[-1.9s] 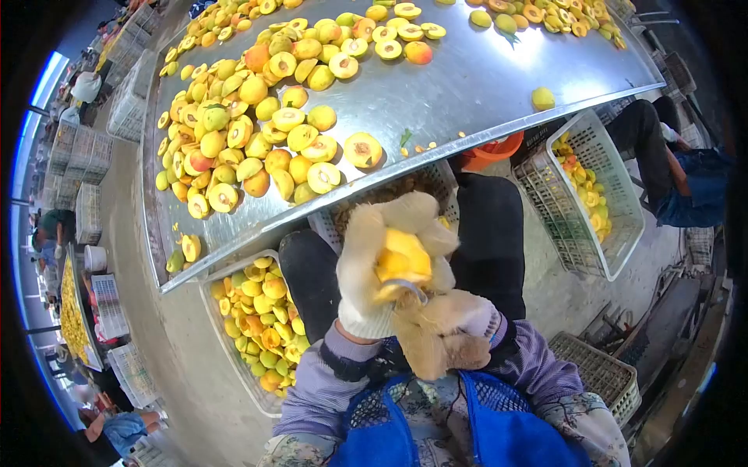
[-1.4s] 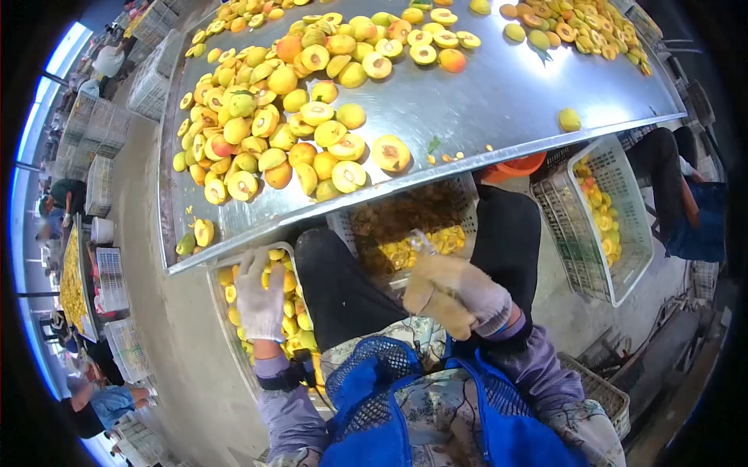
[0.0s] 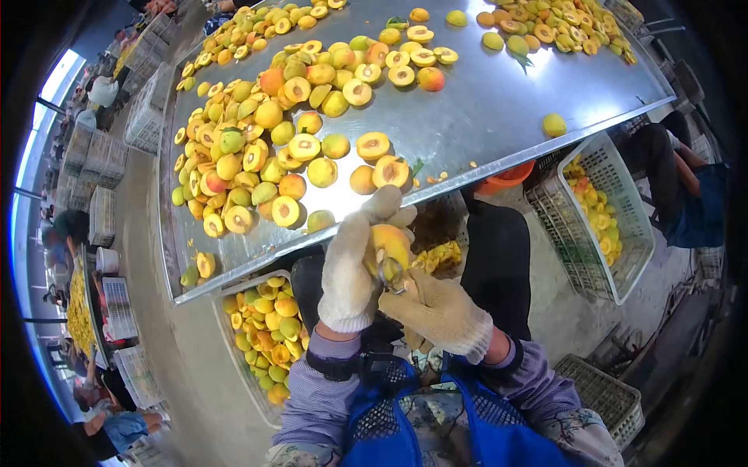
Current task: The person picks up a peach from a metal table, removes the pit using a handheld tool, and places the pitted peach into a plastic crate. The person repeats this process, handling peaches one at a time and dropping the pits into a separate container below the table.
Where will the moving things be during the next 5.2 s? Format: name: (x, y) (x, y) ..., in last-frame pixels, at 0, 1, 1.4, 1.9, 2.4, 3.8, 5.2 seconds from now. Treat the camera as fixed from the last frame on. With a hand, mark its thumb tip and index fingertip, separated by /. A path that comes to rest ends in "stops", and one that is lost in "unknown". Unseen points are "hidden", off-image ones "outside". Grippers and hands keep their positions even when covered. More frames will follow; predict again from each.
metal pitting tool: (392, 274) (406, 289) (422, 305) (413, 303) (468, 300) (372, 285) (409, 311)
yellow-green peach half: (389, 249) (386, 268) (392, 286) (421, 287) (403, 304) hidden hidden
yellow peach half: (285, 211) (285, 211) (285, 211) (285, 211) (285, 211) (299, 219) (363, 298)
left hand: (345, 209)/(388, 199) (379, 262)/(385, 221) (431, 274)/(440, 249) (397, 257)/(434, 252) (384, 249)/(442, 258) (301, 212)/(299, 198) (405, 292)/(416, 259)
right hand: (386, 306)/(398, 313) (390, 310)/(395, 327) (407, 329)/(404, 353) (406, 329)/(404, 359) (456, 340)/(433, 332) (365, 310)/(364, 320) (398, 320)/(385, 347)

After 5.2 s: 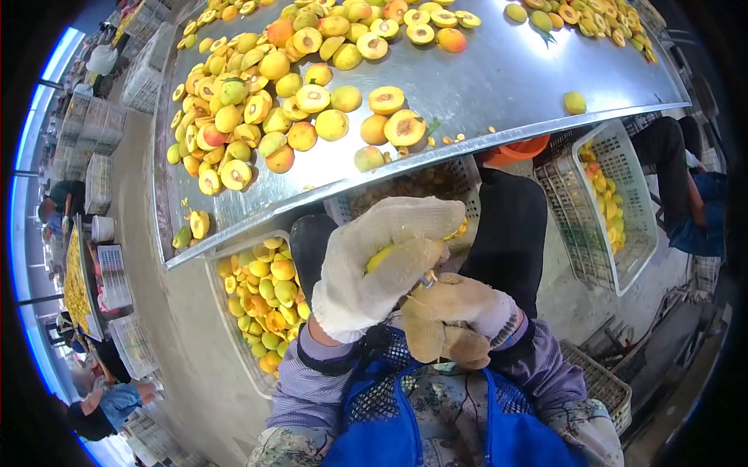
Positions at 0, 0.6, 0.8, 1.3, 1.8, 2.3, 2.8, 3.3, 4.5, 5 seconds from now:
metal pitting tool: (428, 278) (423, 258) (427, 263) (438, 274) (428, 225) (420, 222) (414, 214) (440, 215) (413, 251) (440, 267)
yellow peach half: (383, 258) (424, 247) (401, 232) (446, 252) (269, 249) hidden hidden hidden hidden hidden
orange peach half: (375, 130) (375, 130) (375, 130) (375, 130) (375, 130) (380, 127) (390, 186) (410, 213) (408, 231) (413, 251)
left hand: (431, 253)/(445, 216) (433, 213)/(455, 207) (435, 212)/(441, 202) (447, 240)/(464, 215) (273, 239)/(253, 217) (390, 135)/(375, 102) (358, 142)/(398, 141) (398, 187)/(412, 173) (389, 237)/(402, 181) (452, 243)/(431, 175)
right hand: (415, 287)/(398, 318) (425, 276)/(416, 317) (419, 276)/(408, 316) (438, 287)/(421, 322) (446, 234)/(431, 268) (414, 243)/(409, 278) (403, 239)/(402, 249) (420, 220)/(433, 209) (405, 283)/(401, 263) (423, 280)/(414, 283)

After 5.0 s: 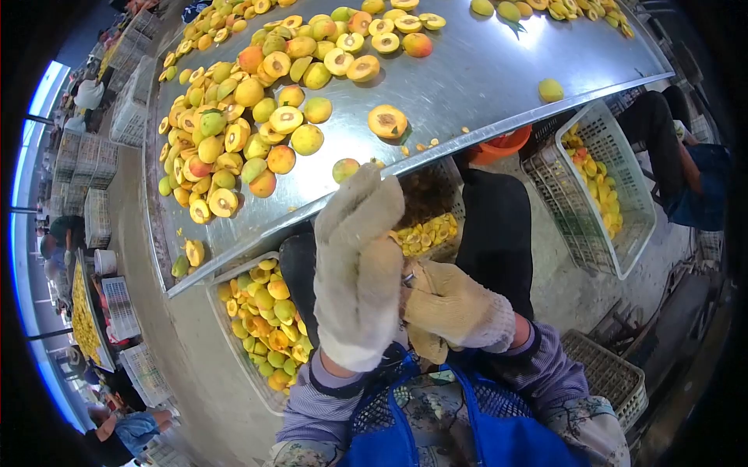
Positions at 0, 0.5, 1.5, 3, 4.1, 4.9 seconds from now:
metal pitting tool: (408, 278) (407, 274) (404, 266) (392, 242) (422, 268) (428, 272)
orange peach half: (367, 269) (381, 289) (260, 279) hidden hidden hidden
large yellow-orange peach half: (387, 121) (387, 121) (387, 121) (367, 221) (421, 234) (401, 234)
left hand: (394, 260)/(382, 191) (431, 266)/(441, 239) (269, 259)/(276, 249) (339, 202)/(358, 176) (413, 240)/(421, 203) (434, 227)/(444, 204)
right hand: (389, 293)/(385, 295) (415, 311)/(391, 326) (406, 296)/(385, 304) (386, 279)/(390, 262) (413, 295)/(414, 325) (431, 294)/(410, 302)

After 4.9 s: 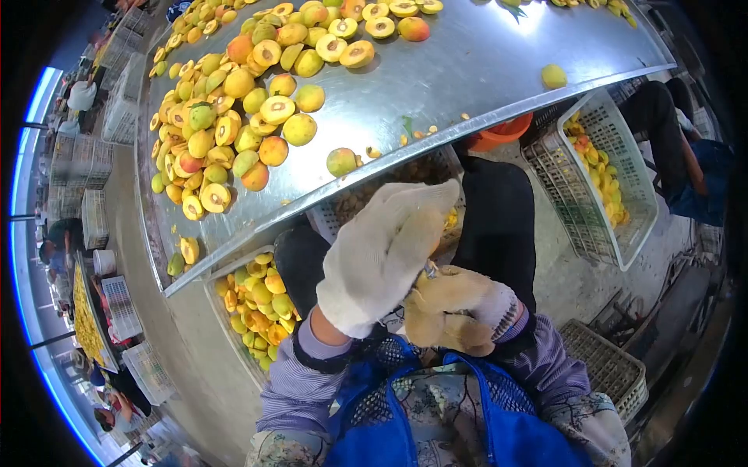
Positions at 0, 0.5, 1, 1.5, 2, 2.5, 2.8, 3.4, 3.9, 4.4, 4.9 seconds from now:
metal pitting tool: (429, 270) (435, 264) (376, 245) (371, 245) (354, 244) (364, 257) (370, 258) (389, 272) (401, 278) (413, 283) (413, 290)
greenish peach half: (245, 162) (245, 162) (245, 162) (272, 166) (330, 224) (338, 245) (343, 257) (360, 245) (367, 253) (375, 262) (389, 276)
left hand: (436, 225)/(446, 198) (353, 197)/(392, 181) (243, 273)/(230, 262) (277, 164)/(272, 155) (275, 193)/(334, 177) (273, 220)/(342, 178) (256, 235)/(363, 193) (363, 242)/(364, 186) (415, 256)/(420, 198) (413, 265)/(414, 212) (419, 262)/(420, 214)
right hand: (432, 293)/(410, 302) (439, 304)/(415, 314) (382, 277)/(380, 295) (371, 266)/(369, 282) (362, 299)/(349, 266) (362, 298)/(362, 275) (380, 312)/(353, 286) (378, 296)/(379, 293) (399, 303)/(392, 321) (425, 311)/(394, 323) (402, 312)/(394, 339)

